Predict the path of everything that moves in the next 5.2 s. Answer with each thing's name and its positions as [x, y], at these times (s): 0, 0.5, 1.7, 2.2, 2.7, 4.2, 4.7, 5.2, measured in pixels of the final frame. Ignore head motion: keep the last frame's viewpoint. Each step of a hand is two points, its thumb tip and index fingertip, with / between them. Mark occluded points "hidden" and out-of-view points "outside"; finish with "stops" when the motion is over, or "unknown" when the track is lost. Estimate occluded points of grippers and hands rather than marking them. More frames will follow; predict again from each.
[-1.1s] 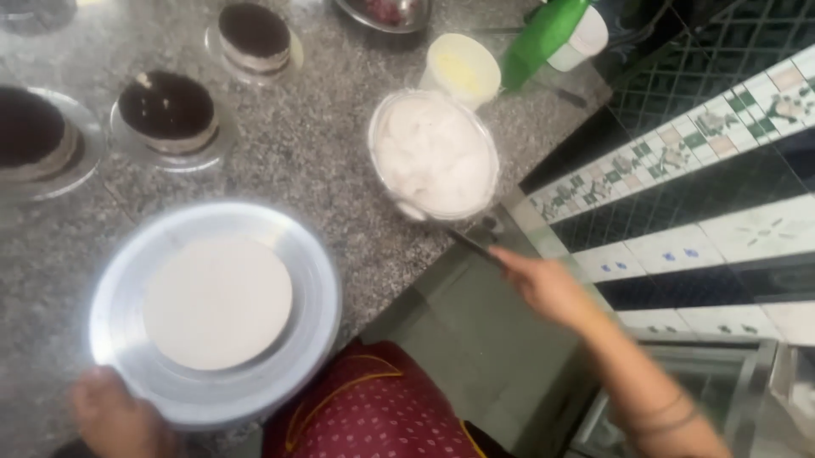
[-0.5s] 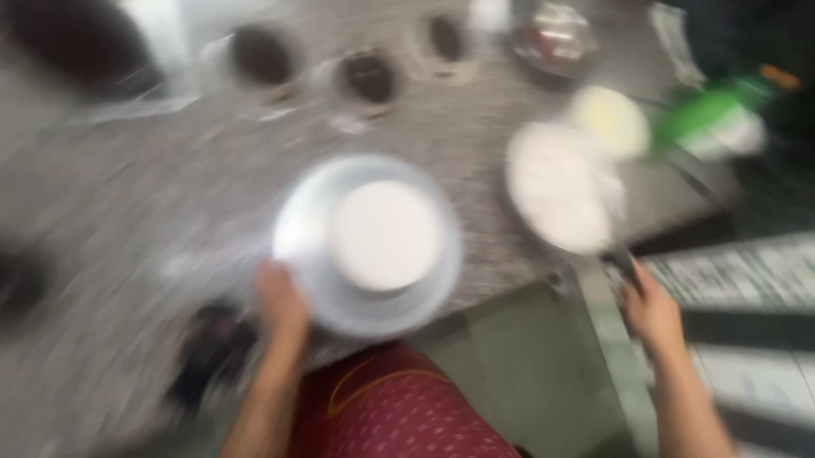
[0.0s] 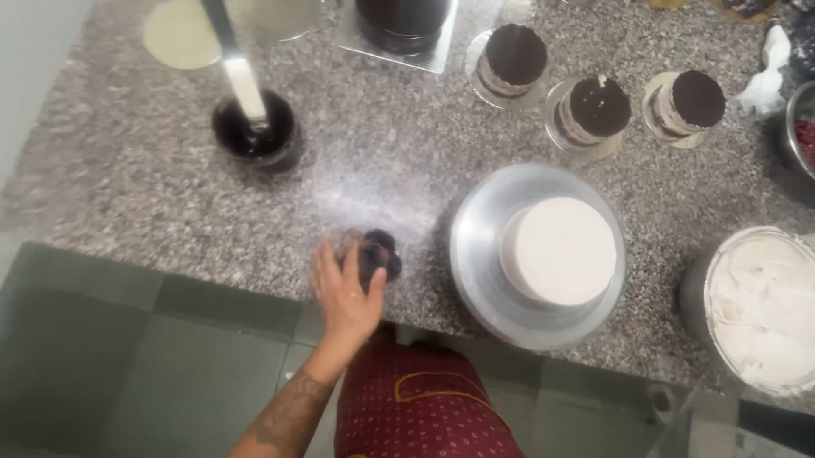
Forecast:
dark wiping cloth: [373, 257] [376, 234] [335, 344] [110, 299] [220, 280] [75, 351] [266, 154] [312, 131]
long metal icing spatula with dark handle: [743, 399] [713, 404] [408, 299] [402, 228] [397, 160] hidden hidden hidden
left hand: [385, 271]/[360, 241] [396, 256]/[383, 225] [328, 309]/[351, 311] [120, 277]/[123, 274] [259, 284]/[215, 261] [112, 345]/[66, 286] [49, 339]/[33, 340] unknown

